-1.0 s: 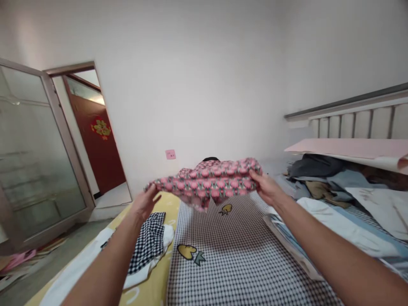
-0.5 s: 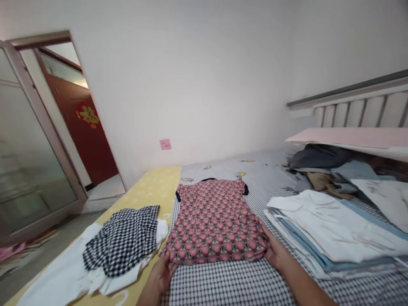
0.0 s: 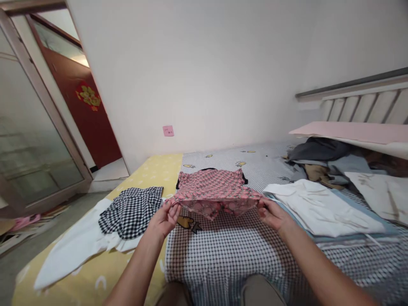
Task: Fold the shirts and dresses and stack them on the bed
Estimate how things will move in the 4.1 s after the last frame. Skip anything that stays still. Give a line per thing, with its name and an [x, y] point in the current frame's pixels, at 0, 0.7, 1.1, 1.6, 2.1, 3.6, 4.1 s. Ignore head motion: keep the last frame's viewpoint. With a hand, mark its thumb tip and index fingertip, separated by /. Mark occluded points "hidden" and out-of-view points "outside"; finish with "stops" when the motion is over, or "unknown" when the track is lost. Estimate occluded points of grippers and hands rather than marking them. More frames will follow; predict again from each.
pink floral dress with black trim: [214, 192] [218, 225] [218, 222] [217, 222] [221, 222] [212, 215] [215, 216]
right hand: [254, 202]/[259, 200] [277, 245]/[272, 243] [239, 225]/[238, 214] [253, 227]/[254, 215] [255, 228]/[255, 216] [234, 189]/[239, 186] [247, 207]/[249, 199]

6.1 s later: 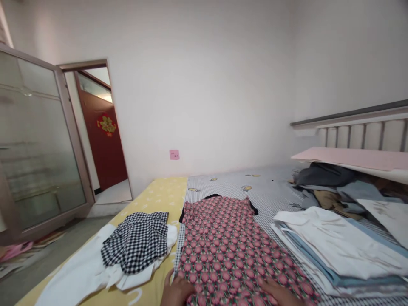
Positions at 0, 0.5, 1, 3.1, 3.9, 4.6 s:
pink floral dress with black trim: [226, 251] [228, 252] [225, 242] [222, 239] [227, 241] [223, 242]
left hand: [190, 300]/[196, 293] [203, 300]/[208, 271] [213, 254]/[209, 244] [169, 234]/[171, 226] [199, 213]/[196, 209] [202, 245]/[205, 236]
right hand: [272, 303]/[253, 285] [250, 281]/[241, 273] [232, 255]/[229, 243] [255, 233]/[250, 222] [254, 231]/[252, 223] [251, 225]/[248, 217]

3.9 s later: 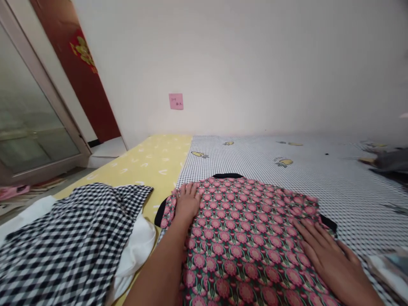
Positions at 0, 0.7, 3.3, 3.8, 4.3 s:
pink floral dress with black trim: [242, 248] [237, 255] [245, 273] outside outside
left hand: [199, 193]/[196, 184] [198, 256]/[205, 236] unknown
right hand: [301, 243]/[291, 222] [300, 236]/[291, 216] [160, 244]/[155, 229] unknown

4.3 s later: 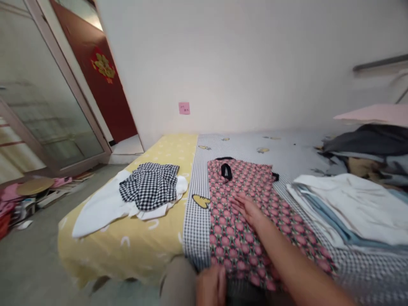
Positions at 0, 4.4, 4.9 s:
pink floral dress with black trim: [255, 223] [253, 219] [250, 204]
right hand: [236, 198]/[236, 194] [239, 219]/[236, 209] [238, 224]/[233, 212]

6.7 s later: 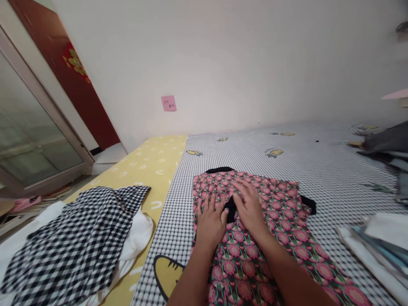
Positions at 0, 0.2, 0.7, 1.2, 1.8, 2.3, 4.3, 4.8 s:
pink floral dress with black trim: [255, 247] [257, 246] [257, 248] [240, 244] [254, 274] outside [233, 250] [235, 243]
left hand: [227, 212]/[226, 199] [225, 211]/[226, 199] [224, 210]/[223, 196] [225, 210]/[223, 197] [225, 219]/[220, 210] outside/[230, 272] [208, 197]/[207, 204] [203, 192]/[198, 185]
right hand: [236, 194]/[231, 186] [226, 203]/[222, 196] [295, 197]/[302, 198] [233, 186]/[233, 180] outside outside [252, 303]/[250, 271] unknown

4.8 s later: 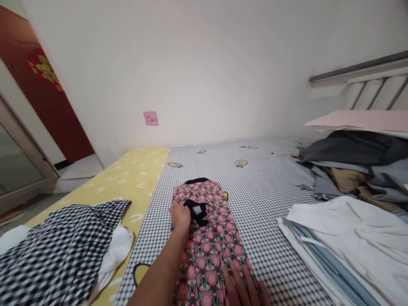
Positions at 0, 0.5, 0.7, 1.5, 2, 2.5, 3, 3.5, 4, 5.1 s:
pink floral dress with black trim: [208, 245] [208, 253] [205, 288] outside outside outside outside outside outside outside
left hand: [181, 203]/[177, 196] [212, 230]/[211, 214] [190, 263]/[196, 249] outside outside outside outside unknown

